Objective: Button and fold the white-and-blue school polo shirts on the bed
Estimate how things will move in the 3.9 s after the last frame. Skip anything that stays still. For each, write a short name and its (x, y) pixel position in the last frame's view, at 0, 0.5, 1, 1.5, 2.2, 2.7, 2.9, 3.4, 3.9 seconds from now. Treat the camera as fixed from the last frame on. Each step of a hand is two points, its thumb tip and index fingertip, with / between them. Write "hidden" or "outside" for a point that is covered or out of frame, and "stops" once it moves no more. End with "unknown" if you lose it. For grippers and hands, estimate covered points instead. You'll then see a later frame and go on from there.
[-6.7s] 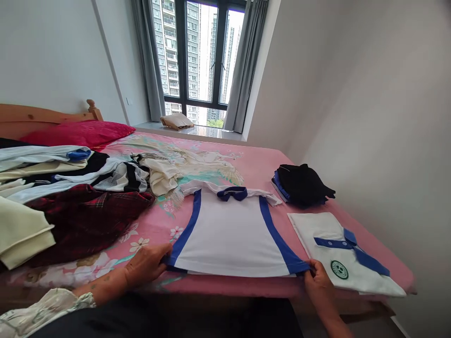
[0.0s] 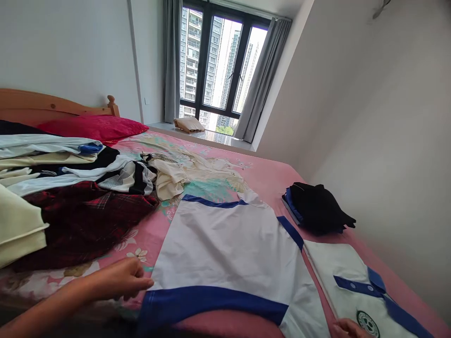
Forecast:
white polo shirt with blue side panels: (225, 255) (221, 248) (216, 248) (217, 240) (227, 242) stops
left hand: (153, 280)/(131, 294) (187, 198)/(190, 196) (190, 195)/(189, 196) (193, 198)/(195, 195) (191, 218)/(194, 208) stops

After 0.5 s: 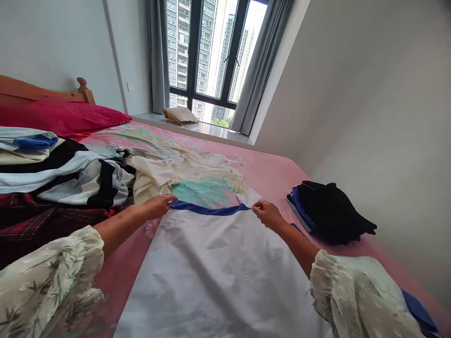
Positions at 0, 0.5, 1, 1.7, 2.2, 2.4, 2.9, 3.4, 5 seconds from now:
white polo shirt with blue side panels: (218, 274) (212, 270) (213, 260) (225, 258) (223, 256) (222, 255) (221, 251) (222, 253) (224, 253)
left hand: (173, 207)/(178, 202) (177, 201)/(177, 202) (181, 206)/(184, 201) (179, 230)/(183, 217) stops
right hand: (253, 208)/(254, 210) (245, 197)/(247, 199) (228, 208)/(228, 202) (291, 219)/(295, 227) (304, 222)/(303, 228) (318, 236)/(319, 232) (320, 265)/(318, 271) (308, 245)/(305, 248) outside

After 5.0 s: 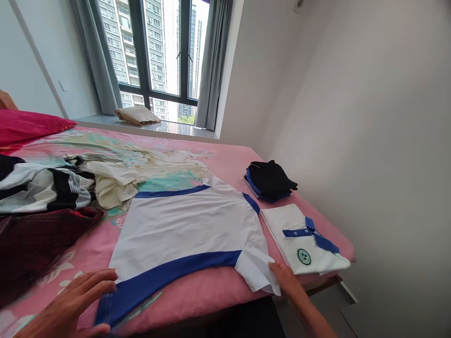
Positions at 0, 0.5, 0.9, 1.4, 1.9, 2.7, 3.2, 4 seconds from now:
right hand: (264, 261)/(266, 269) (265, 268)/(266, 270) (264, 270)/(264, 272) (264, 278)/(263, 280) (273, 259)/(269, 257) (239, 210)/(236, 205) (231, 221)/(232, 212) (207, 204)/(208, 196)

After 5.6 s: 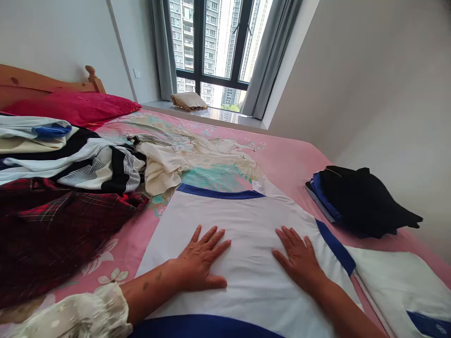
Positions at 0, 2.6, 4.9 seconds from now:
white polo shirt with blue side panels: (236, 255) (236, 255) (233, 229)
left hand: (226, 286)/(232, 243) outside/(138, 317) unknown

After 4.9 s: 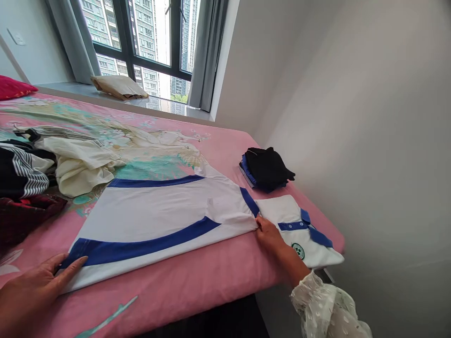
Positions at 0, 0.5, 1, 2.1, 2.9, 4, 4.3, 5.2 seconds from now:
right hand: (259, 229)/(253, 226) (260, 230)/(252, 223) (250, 224)/(250, 228) (240, 243)/(239, 230) (255, 224)/(253, 217) (247, 227)/(242, 224) (236, 206)/(233, 204) (226, 195)/(223, 190)

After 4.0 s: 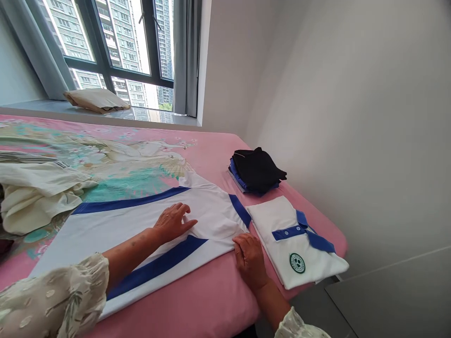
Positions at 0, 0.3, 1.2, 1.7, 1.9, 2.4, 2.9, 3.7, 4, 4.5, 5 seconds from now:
white polo shirt with blue side panels: (155, 235) (150, 234) (146, 236) (143, 240) (143, 240) (143, 240) (143, 240) (156, 249) (156, 249) (154, 251) (153, 261)
left hand: (194, 219)/(189, 213) (187, 223)/(186, 223) (190, 221)/(184, 222) (166, 278)/(183, 264) (107, 314)/(142, 299) outside/(45, 329) (60, 335)/(72, 292) (90, 216)/(101, 207) (84, 218)/(94, 211) (75, 222)/(84, 218) (20, 299)/(56, 279)
right hand: (237, 244)/(232, 240) (223, 220)/(220, 218) (213, 207)/(210, 202) (236, 234)/(232, 223) (234, 259)/(223, 252) (223, 272)/(226, 246) (191, 285)/(195, 255) (191, 181)/(188, 177) (192, 187)/(188, 176) (195, 185)/(194, 183) (217, 232)/(209, 228)

